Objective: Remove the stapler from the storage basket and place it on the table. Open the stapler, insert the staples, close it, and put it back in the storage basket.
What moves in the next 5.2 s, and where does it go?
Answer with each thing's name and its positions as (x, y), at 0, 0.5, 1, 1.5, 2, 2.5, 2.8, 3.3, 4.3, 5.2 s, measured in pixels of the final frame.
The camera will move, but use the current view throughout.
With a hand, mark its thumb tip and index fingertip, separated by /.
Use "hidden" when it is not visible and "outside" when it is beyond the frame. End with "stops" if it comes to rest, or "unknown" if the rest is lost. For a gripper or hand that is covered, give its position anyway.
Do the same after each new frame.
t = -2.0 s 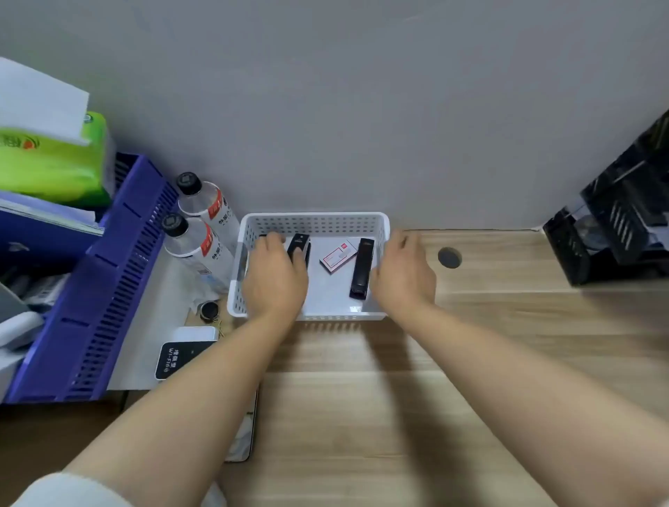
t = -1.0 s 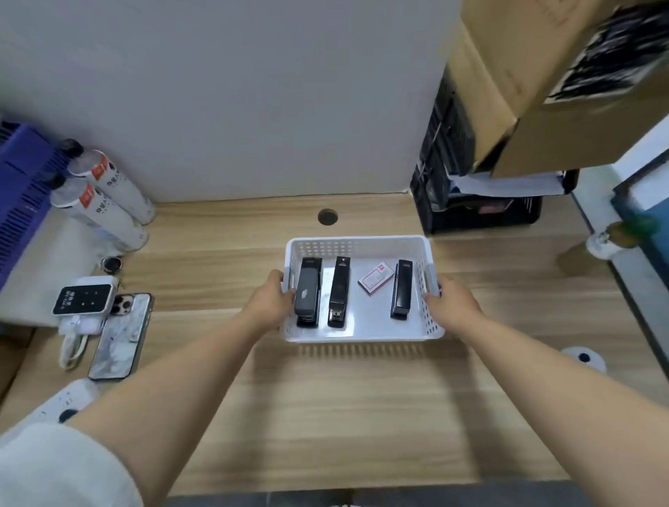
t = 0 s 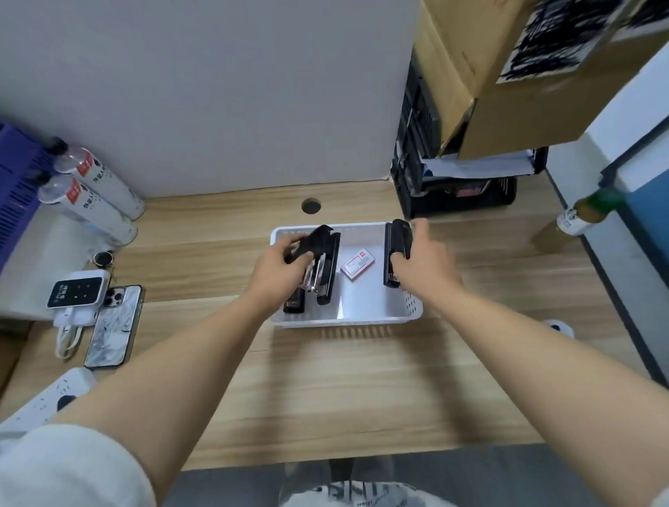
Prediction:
white perforated plastic basket: (347, 275) (347, 275) (347, 275) (347, 275) (347, 275) (347, 275) (334, 267) (331, 230) (309, 204) (309, 204)
large dark gray stapler: (295, 298) (295, 298) (295, 298) (286, 253) (310, 266) (342, 310) (344, 361) (325, 350) (325, 350) (329, 295)
glossy black stapler: (320, 261) (228, 303) (226, 306) stops
slim black stapler: (396, 251) (445, 292) (443, 302) stops
red and white staple box sleeve: (358, 263) (358, 263) (358, 263) (353, 275) (363, 355) (379, 362) stops
left hand: (309, 252)/(310, 236) (221, 295)/(215, 279) (254, 271)/(242, 259) (295, 278)/(291, 250) (303, 261)/(305, 247) (324, 298)/(338, 283) (339, 355)/(352, 336) (330, 328)/(313, 305) (281, 258)/(278, 261) (313, 309)/(315, 293)
right hand: (404, 254)/(413, 230) (452, 308)/(466, 293) (394, 271)/(385, 254) (375, 283)/(359, 265) (370, 370)/(370, 351) (432, 324)/(417, 329) (402, 298)/(402, 303) (411, 267)/(403, 258) (340, 296)/(344, 295) (323, 295)/(323, 272)

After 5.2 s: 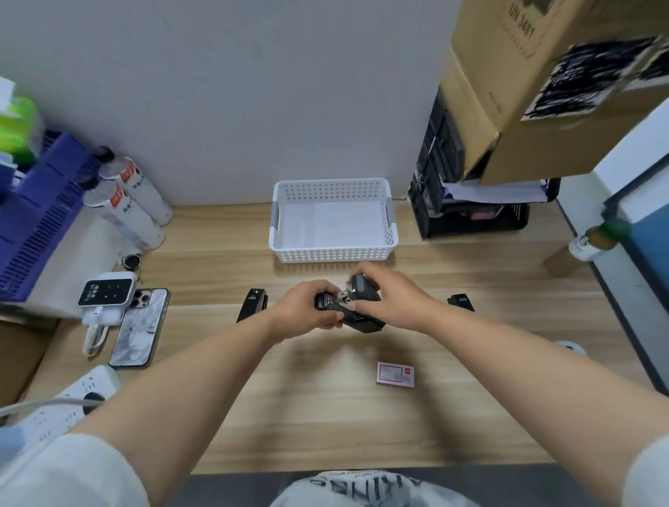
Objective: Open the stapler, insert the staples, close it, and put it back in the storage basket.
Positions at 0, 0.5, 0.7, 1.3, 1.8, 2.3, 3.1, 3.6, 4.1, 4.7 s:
large dark gray stapler: (353, 306) (352, 288) (358, 286) (359, 295) stops
red and white staple box sleeve: (395, 374) (395, 374) (395, 374) (395, 374) (395, 374) (380, 376) (358, 352) (383, 356) stops
small inner tray of staples: hidden hidden hidden hidden hidden hidden (333, 356) (324, 358) (319, 357) (318, 357)
left hand: (339, 318)/(341, 303) (308, 305)/(314, 288) (306, 307)/(317, 286) (308, 309)/(305, 300) (307, 309)/(294, 304) (338, 368)/(336, 359) (346, 372)/(343, 338) (322, 369)/(322, 349) stops
right hand: (351, 305)/(352, 284) (406, 287)/(399, 270) (419, 299)/(409, 276) (412, 308)/(403, 284) (408, 299)/(408, 278) (386, 394)/(393, 370) (362, 356)/(363, 340) (392, 356)/(388, 344) (329, 362)/(326, 350) (331, 359)/(336, 354)

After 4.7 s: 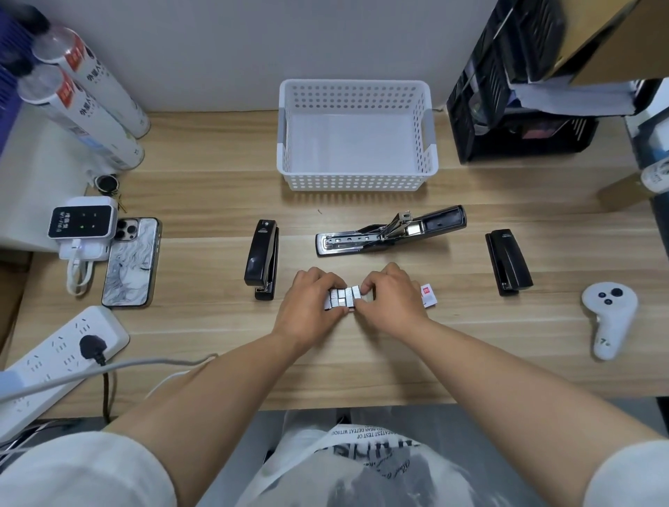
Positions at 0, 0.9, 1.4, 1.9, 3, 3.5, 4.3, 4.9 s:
silver staple strip: (356, 293) (358, 251) (337, 248) (313, 220) (311, 222) (339, 222) (356, 236) (367, 236)
left hand: (347, 308)/(345, 288) (358, 260)/(359, 258) (338, 241)/(338, 254) (309, 216)/(314, 222) (303, 225)/(305, 219) (331, 229)/(336, 217) (358, 236)/(356, 233) (349, 247)/(365, 237)
right hand: (356, 300)/(360, 294) (353, 260)/(358, 272) (339, 244)/(336, 239) (350, 231)/(348, 229) (341, 235)/(337, 233) (349, 231)/(345, 225) (435, 219)/(444, 204) (436, 219)/(441, 206)

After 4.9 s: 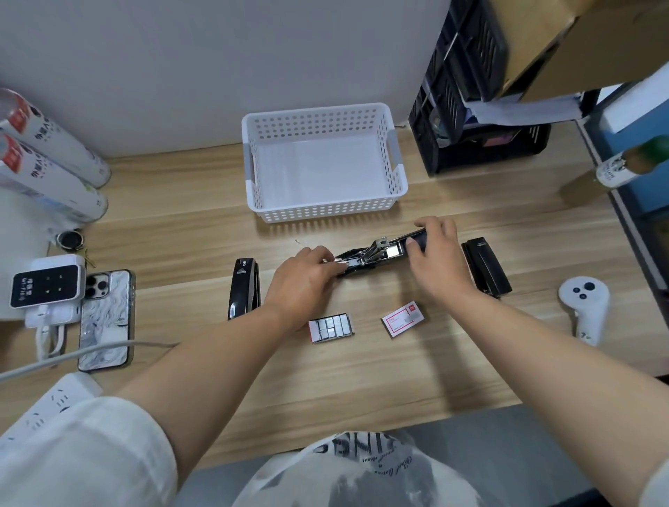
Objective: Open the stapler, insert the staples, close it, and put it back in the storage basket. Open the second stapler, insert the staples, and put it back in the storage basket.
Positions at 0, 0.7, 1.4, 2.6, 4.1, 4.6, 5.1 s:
large dark gray stapler: (376, 254) (375, 255) (327, 264) (329, 243) (267, 142) (272, 160) (272, 160)
slim black stapler: (487, 267) (487, 267) (487, 267) (487, 267) hidden (480, 263) (411, 264)
left hand: (331, 276)/(345, 264) (306, 279)/(323, 264) (294, 292)/(284, 261) (316, 220)/(323, 236) (283, 168)/(275, 152) (417, 274)/(426, 274) (410, 265)/(426, 261)
right hand: (412, 239)/(416, 224) (415, 236)/(426, 218) (332, 269)/(331, 243) (341, 266)/(343, 244) (408, 149)/(409, 144) (482, 286)/(496, 267) (413, 266)/(417, 260)

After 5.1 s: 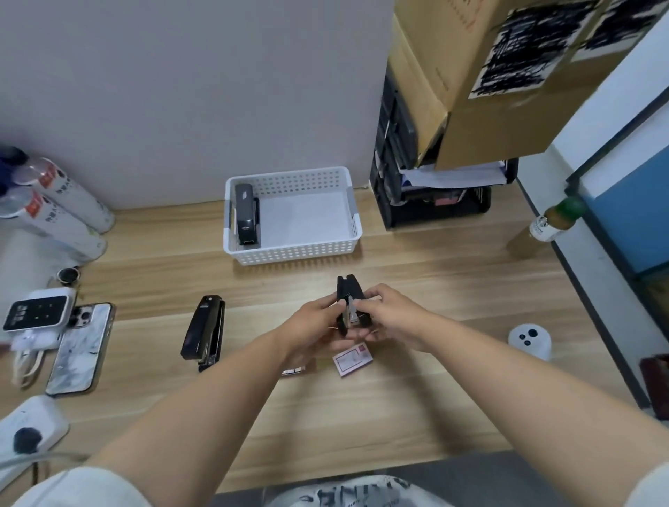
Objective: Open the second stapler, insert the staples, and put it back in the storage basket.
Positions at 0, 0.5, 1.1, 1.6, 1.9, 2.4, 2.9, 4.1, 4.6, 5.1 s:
slim black stapler: (351, 303) (322, 291) (335, 299) (328, 303) stops
small inner tray of staples: (294, 370) (294, 370) (294, 370) (294, 370) (282, 369) (289, 364) (288, 364) (283, 365) stops
left hand: (347, 303)/(363, 300) (286, 303)/(305, 309) (291, 299)/(297, 301) (280, 305)/(279, 300) (283, 356)/(278, 351) (280, 367)/(279, 355) (279, 366)/(280, 354) (277, 367)/(278, 357) (278, 366)/(278, 357) (276, 339)/(281, 340)
right hand: (351, 304)/(359, 300) (359, 277)/(359, 285) (380, 278)/(384, 290) (380, 295)/(387, 296) (292, 361)/(288, 362) (289, 365)/(298, 361) (293, 364)/(299, 359) (292, 359)/(305, 351) (299, 362)/(305, 359) (298, 348)/(305, 347)

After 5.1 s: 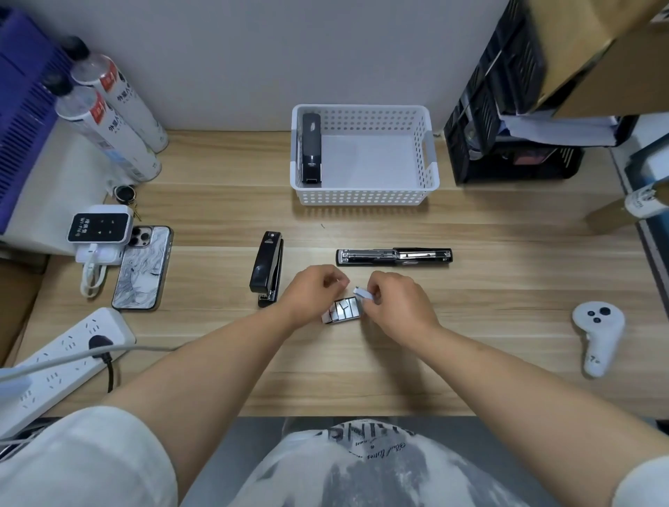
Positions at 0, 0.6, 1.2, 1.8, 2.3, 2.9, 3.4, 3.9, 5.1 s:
silver staple strip: (364, 294) (351, 263) (327, 236) (329, 239) (353, 238) (372, 250) stops
left hand: (340, 283)/(345, 285) (347, 263)/(346, 264) (323, 239)/(323, 239) (330, 247)/(328, 240) (353, 248)/(347, 235) (342, 262)/(346, 244) (335, 261)/(342, 245) (335, 261)/(342, 246) (327, 273)/(328, 266)
right hand: (366, 295)/(373, 295) (353, 268)/(352, 263) (368, 250)/(364, 248) (359, 252)/(356, 248) (363, 248)/(362, 241) (383, 251)/(378, 249) (380, 250)/(378, 249) (380, 253)/(376, 250) (386, 287)/(383, 283)

